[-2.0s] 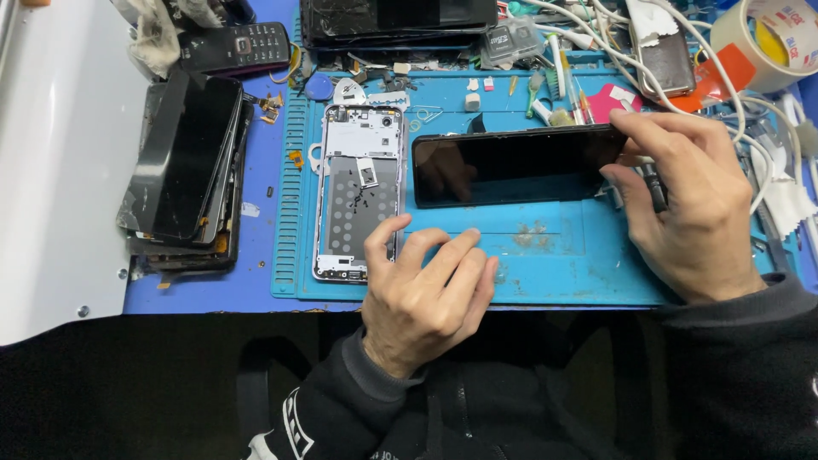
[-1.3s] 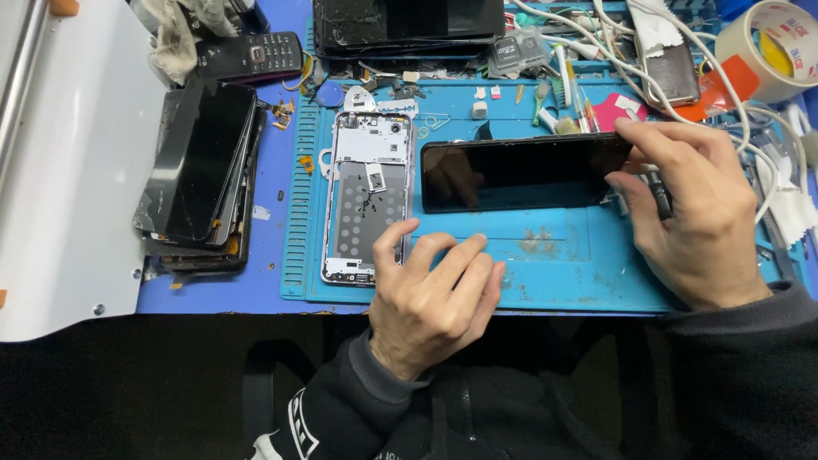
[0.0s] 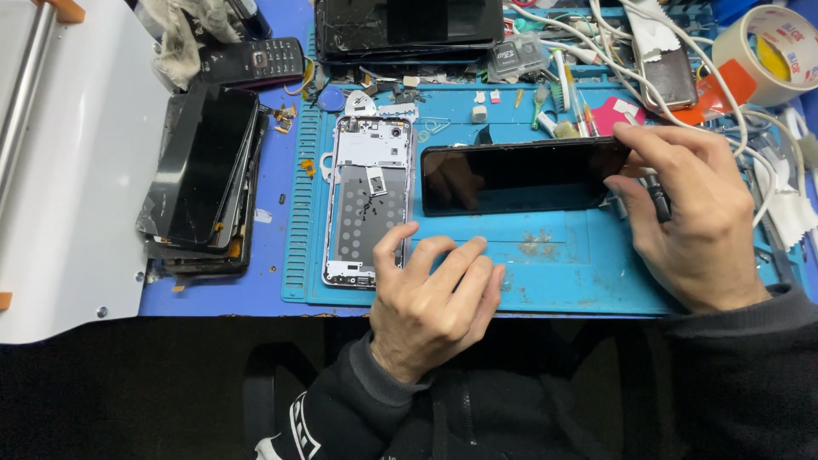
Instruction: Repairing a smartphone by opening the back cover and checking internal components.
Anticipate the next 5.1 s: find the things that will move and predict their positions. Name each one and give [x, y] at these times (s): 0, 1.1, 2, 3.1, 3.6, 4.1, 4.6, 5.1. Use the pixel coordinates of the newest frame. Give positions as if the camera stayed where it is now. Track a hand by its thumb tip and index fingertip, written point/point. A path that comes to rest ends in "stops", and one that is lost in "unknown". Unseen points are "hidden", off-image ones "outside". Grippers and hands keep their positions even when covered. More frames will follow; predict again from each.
black smartphone with exposed yellow-edged battery: [525, 176] [525, 177] [524, 182] [522, 178] [522, 178] [524, 181] [522, 199] [525, 229]
left hand: [497, 269]/[482, 262] [496, 271]/[481, 264] [496, 273]/[481, 266] [496, 273]/[482, 266] [495, 272]/[481, 266] [521, 264]/[489, 184] [512, 261]/[490, 191] [457, 261]/[470, 223]
right hand: [618, 182]/[623, 130] [615, 182]/[619, 130] [613, 187]/[616, 134] [614, 184]/[616, 129] [615, 185]/[615, 127] [618, 187]/[618, 133] [621, 188]/[622, 151] [638, 216]/[640, 194]

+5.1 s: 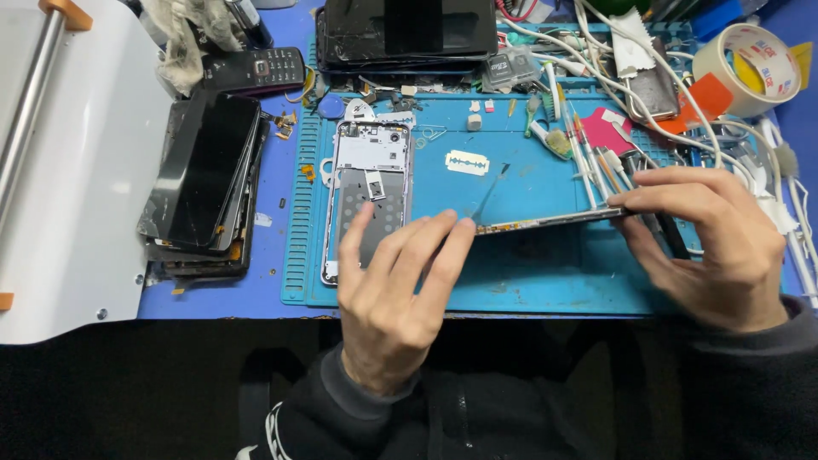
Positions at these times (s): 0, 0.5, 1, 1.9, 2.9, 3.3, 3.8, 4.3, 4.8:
black smartphone with exposed yellow-edged battery: [521, 226] [520, 239] [519, 247] [520, 246] [526, 249] [531, 250] [523, 266] [519, 267] [522, 250]
left hand: [454, 257]/[468, 219] [452, 292]/[457, 272] [462, 307]/[443, 263] [454, 281]/[450, 253] [529, 305]/[505, 204] [552, 296]/[540, 220] [540, 311]/[527, 234] [414, 305]/[417, 291] [455, 292]/[459, 290]
right hand: [631, 213]/[634, 192] [634, 244]/[636, 210] [620, 240]/[612, 214] [620, 251]/[614, 224] [796, 175]/[775, 168] outside/[802, 202] [683, 251]/[671, 214] [556, 304]/[534, 240] [538, 303]/[540, 224]

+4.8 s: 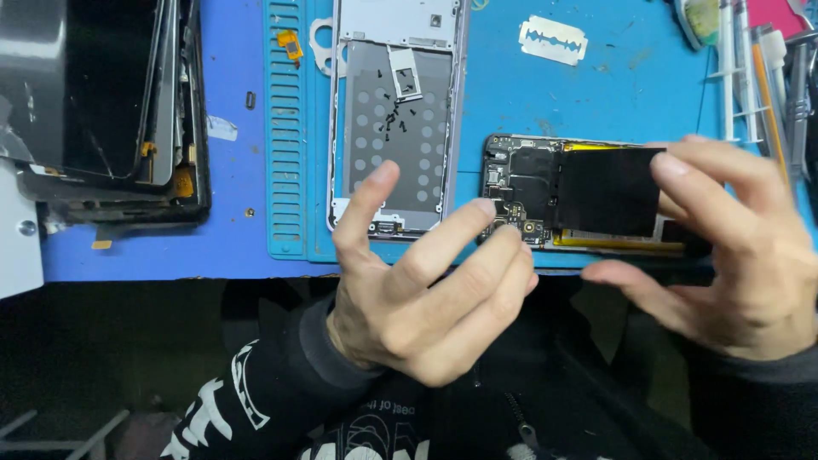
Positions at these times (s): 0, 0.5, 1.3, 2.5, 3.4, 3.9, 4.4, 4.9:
black smartphone with exposed yellow-edged battery: [601, 195] [599, 200] [597, 194] [591, 203] [580, 209] stops
left hand: [506, 263]/[516, 265] [543, 318]/[542, 223] [569, 299]/[542, 193] [557, 292]/[549, 218] [537, 282]/[524, 232] [526, 274]/[511, 226] [549, 276]/[510, 214] [555, 278]/[514, 218]
right hand: [593, 260]/[650, 164] [613, 255]/[603, 216] [577, 153]/[597, 96] [547, 180]/[544, 49] [571, 188]/[569, 151] [724, 167]/[732, 143] outside [756, 228]/[732, 203]

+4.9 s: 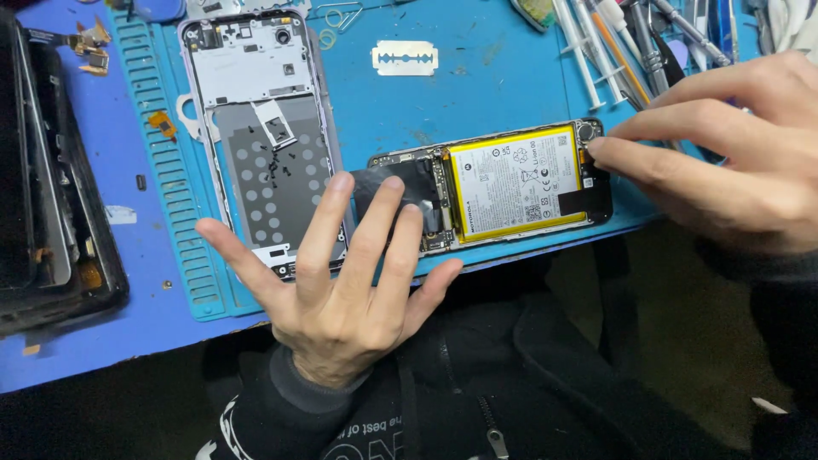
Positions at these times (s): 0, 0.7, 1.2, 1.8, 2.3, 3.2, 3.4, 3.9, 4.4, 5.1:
black smartphone with exposed yellow-edged battery: [491, 185] [487, 185] [485, 187] [485, 186] [493, 186] [495, 187] [500, 186] [509, 185] [507, 180] [513, 175]
left hand: [458, 264]/[411, 215] [454, 259]/[410, 216] [449, 256]/[407, 214] [449, 254]/[409, 213] [456, 249]/[411, 214] [451, 248]/[416, 217] [447, 250]/[418, 221] [446, 256]/[415, 240] [565, 261]/[571, 238] [589, 248]/[593, 201]
right hand: [646, 158]/[610, 142] [650, 166]/[584, 140] [620, 168]/[577, 142] [624, 186]/[603, 160] [582, 238]/[574, 200] [587, 240]/[594, 205] [610, 237]/[628, 181] [583, 237]/[599, 200] [600, 200]/[634, 176] [632, 193]/[652, 193]

